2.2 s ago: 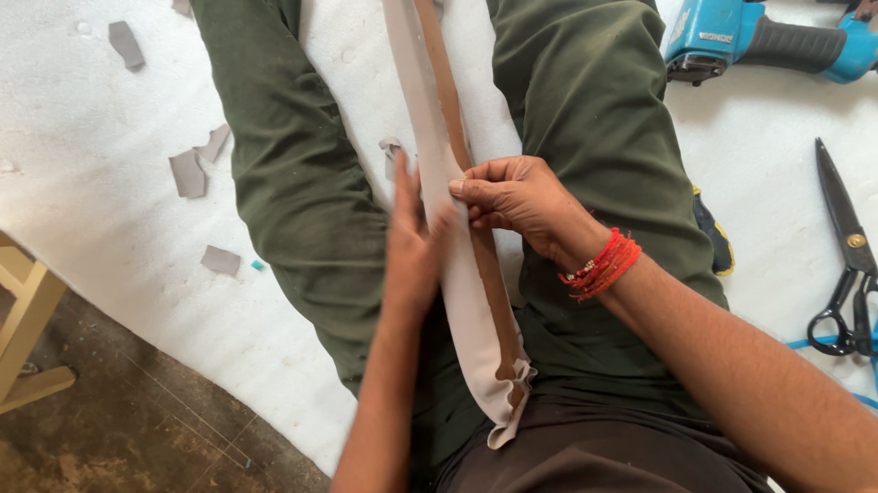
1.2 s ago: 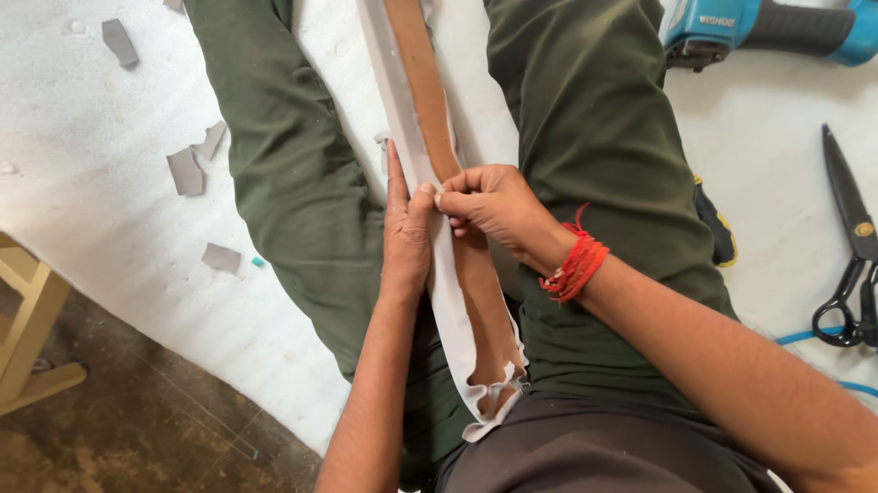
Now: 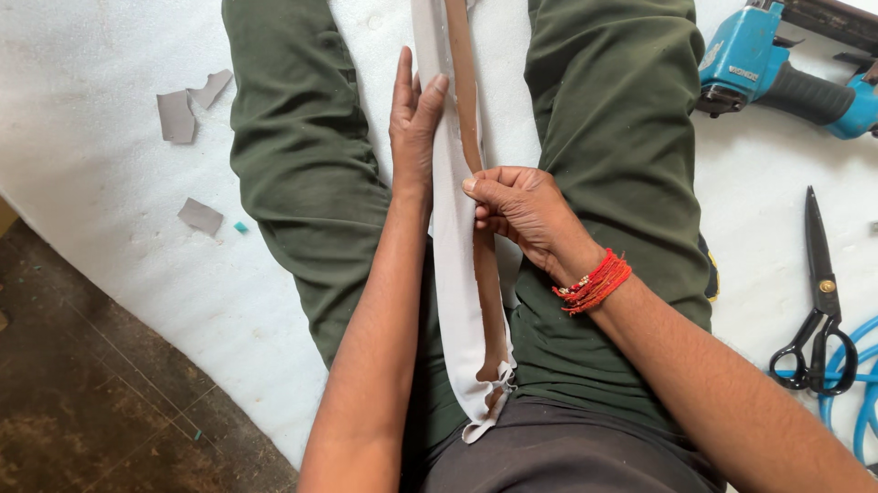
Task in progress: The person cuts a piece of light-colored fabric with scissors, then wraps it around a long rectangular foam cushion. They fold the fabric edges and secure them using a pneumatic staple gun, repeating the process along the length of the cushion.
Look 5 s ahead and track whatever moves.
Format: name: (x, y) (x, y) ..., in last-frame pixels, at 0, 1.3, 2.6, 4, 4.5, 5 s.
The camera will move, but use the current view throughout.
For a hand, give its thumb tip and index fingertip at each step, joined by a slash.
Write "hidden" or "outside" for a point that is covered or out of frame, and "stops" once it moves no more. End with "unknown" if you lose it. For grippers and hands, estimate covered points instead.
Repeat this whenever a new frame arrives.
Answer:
long board wrapped in light grey fabric: (456, 157) (539, 118) (554, 138) (458, 169) stops
blue pneumatic staple gun: (782, 71) (794, 20) (655, 218) (781, 123) stops
left hand: (440, 84)/(406, 52) (507, 185)/(496, 88) (522, 207)/(511, 87) (508, 297)/(431, 220) (521, 310)/(447, 228) (524, 310)/(450, 228)
right hand: (473, 181)/(469, 192) (751, 90)/outside (663, 260)/(670, 232) (496, 225)/(488, 231) (487, 223)/(493, 231) (490, 235)/(498, 239)

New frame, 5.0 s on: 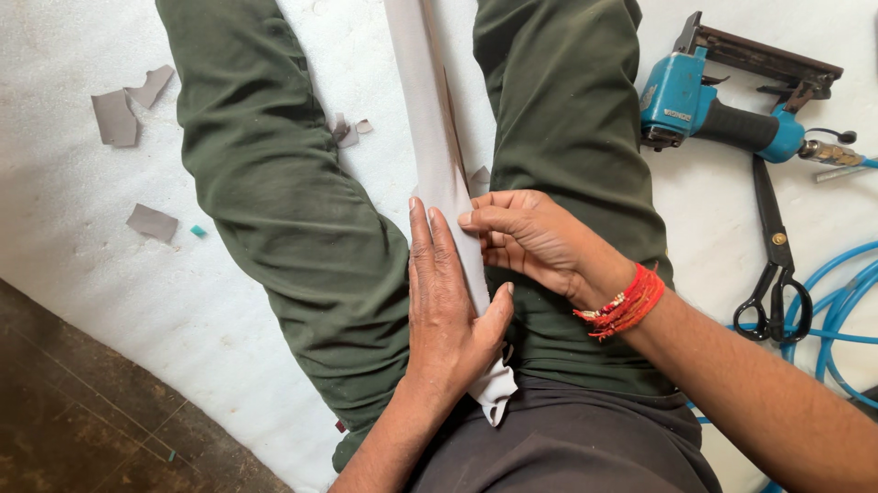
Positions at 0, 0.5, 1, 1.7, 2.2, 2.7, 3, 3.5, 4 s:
long board wrapped in light grey fabric: (436, 153) (441, 150) (449, 151) (442, 143) (441, 144) (434, 150) (437, 162) (447, 163) (450, 167)
blue pneumatic staple gun: (727, 101) (727, 101) (727, 101) (727, 101) (727, 101) (727, 101) (727, 101) (711, 83) (742, 110)
left hand: (504, 290)/(429, 209) (461, 247)/(397, 182) (446, 136)/(380, 102) (477, 220)/(410, 164) (431, 86)/(369, 56) (463, 219)/(402, 152) (445, 225)/(393, 159) (435, 251)/(406, 164) (437, 249)/(411, 161)
right hand: (467, 216)/(475, 220) (477, 212)/(469, 216) (481, 211)/(470, 219) (478, 216)/(471, 222) (476, 220)/(466, 224) (470, 227)/(457, 226) (469, 239)/(453, 221) (684, 150)/(730, 51) (698, 163)/(733, 130)

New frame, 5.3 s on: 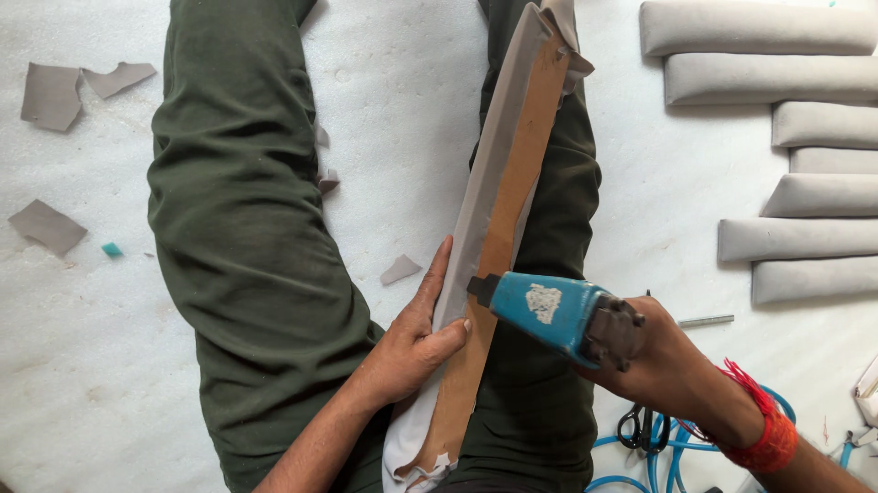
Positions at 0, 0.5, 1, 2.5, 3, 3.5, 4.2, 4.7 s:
long board wrapped in light grey fabric: (486, 246) (466, 246) (466, 263) (485, 264) (478, 261) (470, 257) (477, 262) (500, 269)
blue pneumatic staple gun: (569, 322) (666, 303) (708, 242) stops
left hand: (459, 332)/(443, 242) (449, 325)/(423, 240) (438, 337)/(416, 278) (482, 255)/(426, 212) (495, 328)/(428, 259) (483, 279)/(414, 221) (491, 365)/(451, 292) (487, 366)/(451, 287)
right hand: (568, 368)/(582, 359) (636, 334)/(641, 309) (649, 273)/(659, 254) (501, 357)/(490, 369) (488, 356)/(481, 366) (482, 359)/(472, 365) (477, 367)/(469, 370) (549, 373)/(539, 345)

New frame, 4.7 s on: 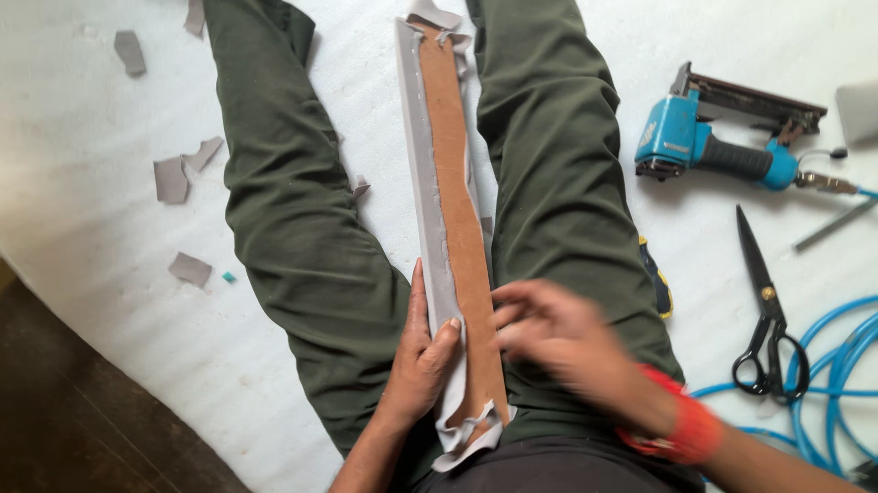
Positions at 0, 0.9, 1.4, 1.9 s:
long board wrapped in light grey fabric: (453, 233) (422, 235) stops
blue pneumatic staple gun: (719, 134) (704, 162) (498, 315) (479, 310)
left hand: (455, 324)/(417, 261) (420, 331)/(397, 267) stops
right hand: (525, 319)/(515, 295) (676, 215)/(685, 173) (533, 350)/(531, 331) (519, 340)/(517, 321)

